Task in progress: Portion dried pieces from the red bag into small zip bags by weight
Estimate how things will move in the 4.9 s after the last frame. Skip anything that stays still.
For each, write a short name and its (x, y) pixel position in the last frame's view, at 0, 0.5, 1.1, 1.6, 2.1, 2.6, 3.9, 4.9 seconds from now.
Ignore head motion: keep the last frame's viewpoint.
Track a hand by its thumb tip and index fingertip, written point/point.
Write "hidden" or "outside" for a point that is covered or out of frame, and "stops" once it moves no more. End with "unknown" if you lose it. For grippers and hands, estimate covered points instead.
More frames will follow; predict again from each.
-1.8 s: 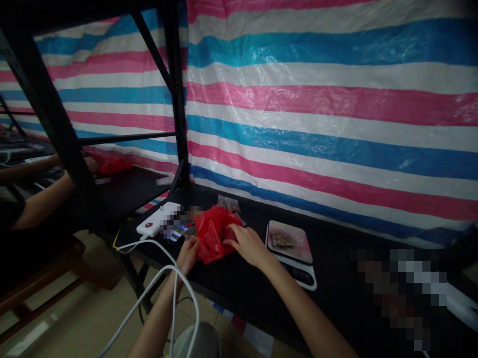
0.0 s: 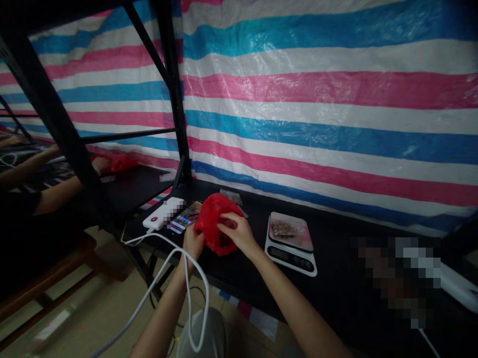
red plastic bag: (219, 223) (218, 223) (212, 223) (210, 225) (213, 229) (211, 229) (208, 226) (210, 232)
small clear plastic cup: hidden hidden hidden hidden hidden hidden (246, 248) (224, 221)
left hand: (212, 227)/(213, 223) (213, 229)/(215, 225) (201, 222)/(204, 217) (193, 230)/(187, 226) (197, 231)/(198, 230) (182, 234)/(174, 231) (234, 242)/(236, 241) (192, 225)/(197, 214)
right hand: (218, 225)/(218, 218) (226, 224)/(226, 225) (223, 238)/(220, 229) (234, 230)/(229, 225) (232, 229)/(228, 224) (243, 234)/(232, 224) (246, 254)/(242, 243) (222, 227)/(223, 214)

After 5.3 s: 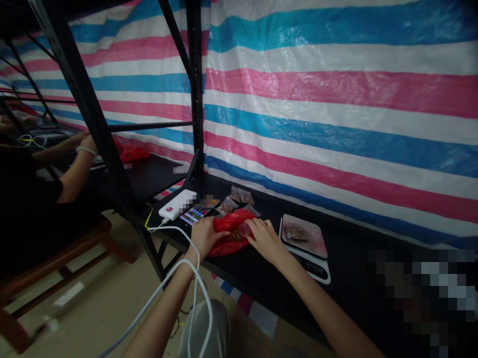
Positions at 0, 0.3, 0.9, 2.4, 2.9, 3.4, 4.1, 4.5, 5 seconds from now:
red plastic bag: (230, 233) (234, 234) (235, 228) (235, 227) (238, 222) (227, 221) (228, 215) (223, 218) (228, 218)
small clear plastic cup: (244, 230) hidden hidden hidden hidden (252, 225) (261, 224) (255, 232) (253, 233)
left hand: (226, 230)/(217, 222) (223, 228)/(223, 224) (223, 225)/(227, 213) (230, 223)/(231, 214) (240, 219)/(240, 207) (225, 214)/(226, 208) (239, 223)/(241, 223) (243, 232)/(241, 230) (241, 219)/(239, 219)
right hand: (247, 234)/(244, 225) (257, 234)/(248, 228) (251, 237)/(246, 228) (254, 237)/(252, 230) (249, 236)/(247, 229) (249, 229)/(249, 220) (257, 228)/(260, 218) (254, 240)/(257, 222) (248, 243)/(243, 239)

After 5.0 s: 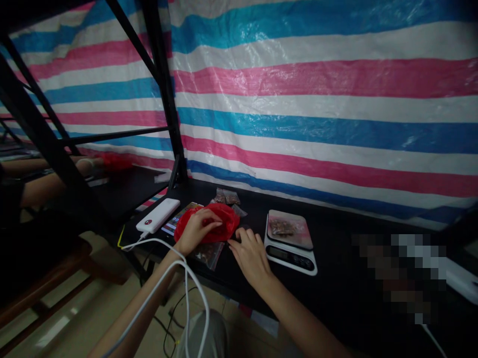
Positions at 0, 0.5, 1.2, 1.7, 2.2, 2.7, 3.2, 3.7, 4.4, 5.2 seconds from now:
left hand: (222, 222)/(222, 223) (247, 224)/(247, 221) (224, 222)/(223, 221) (217, 235)/(222, 232) (218, 234)/(225, 232) (223, 232)/(228, 233) (228, 234)/(232, 230) (230, 234)/(235, 232) (221, 223)/(223, 219) (245, 232)/(252, 232)
right hand: (233, 246)/(229, 242) (229, 246)/(228, 244) (247, 228)/(242, 225) (232, 244)/(229, 241) (237, 254)/(228, 251) (243, 235)/(238, 234) (247, 227)/(242, 226) (232, 235)/(228, 221) (238, 235)/(231, 220) (240, 236)/(246, 214)

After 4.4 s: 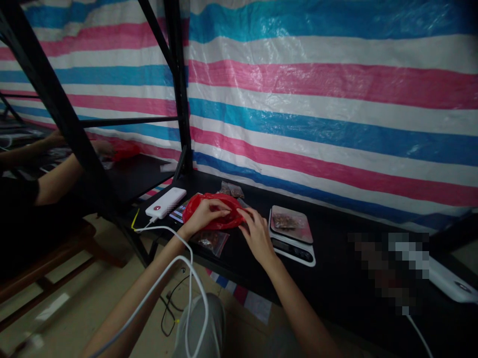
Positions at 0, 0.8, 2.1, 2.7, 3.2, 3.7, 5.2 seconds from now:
small clear plastic cup: hidden hidden (250, 224) (332, 236) (324, 229) (313, 204) (322, 227)
small zip bag of dried pieces: (285, 222) (285, 222) (285, 222) (285, 222) (294, 221) (292, 210) (288, 223)
left hand: (229, 213)/(230, 210) (251, 223)/(257, 223) (234, 228)/(234, 230) (229, 208)/(228, 206) (302, 234)/(301, 215) (298, 213)/(298, 205) (274, 197)/(278, 194)
right hand: (244, 226)/(238, 211) (244, 228)/(251, 207) (247, 229)/(250, 208) (323, 239)/(333, 226) (321, 235)/(318, 221) (311, 211)/(307, 202) (326, 227)/(336, 217)

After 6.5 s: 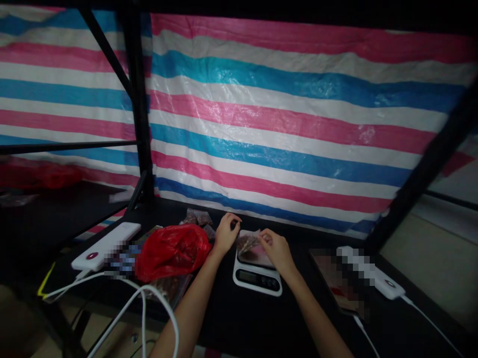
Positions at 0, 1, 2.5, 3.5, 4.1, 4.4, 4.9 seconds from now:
small zip bag of dried pieces: (250, 246) (241, 230) (246, 238) stops
right hand: (258, 235)/(258, 239) (251, 223)/(251, 216) (251, 226)/(250, 228) (252, 223)/(251, 226) (249, 224)/(248, 227) stops

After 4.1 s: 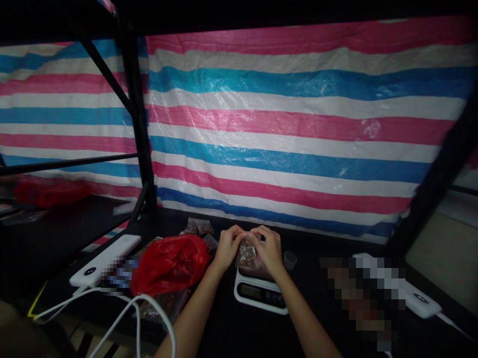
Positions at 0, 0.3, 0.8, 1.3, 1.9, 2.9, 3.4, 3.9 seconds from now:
small zip bag of dried pieces: (248, 252) (247, 251) (247, 252) (251, 255) (220, 231) (202, 235) (202, 235) (216, 224)
left hand: (246, 232)/(246, 237) (244, 230)/(244, 236) (243, 234)/(249, 237) (246, 238)/(247, 240) (215, 222)/(215, 223) (141, 273)/(152, 261) unknown
right hand: (249, 233)/(249, 236) (252, 232)/(252, 236) (250, 235)/(250, 239) (252, 234)/(251, 238) (260, 227)/(257, 222) (276, 235)/(280, 229) (217, 247)/(202, 231) (218, 230)/(217, 218)

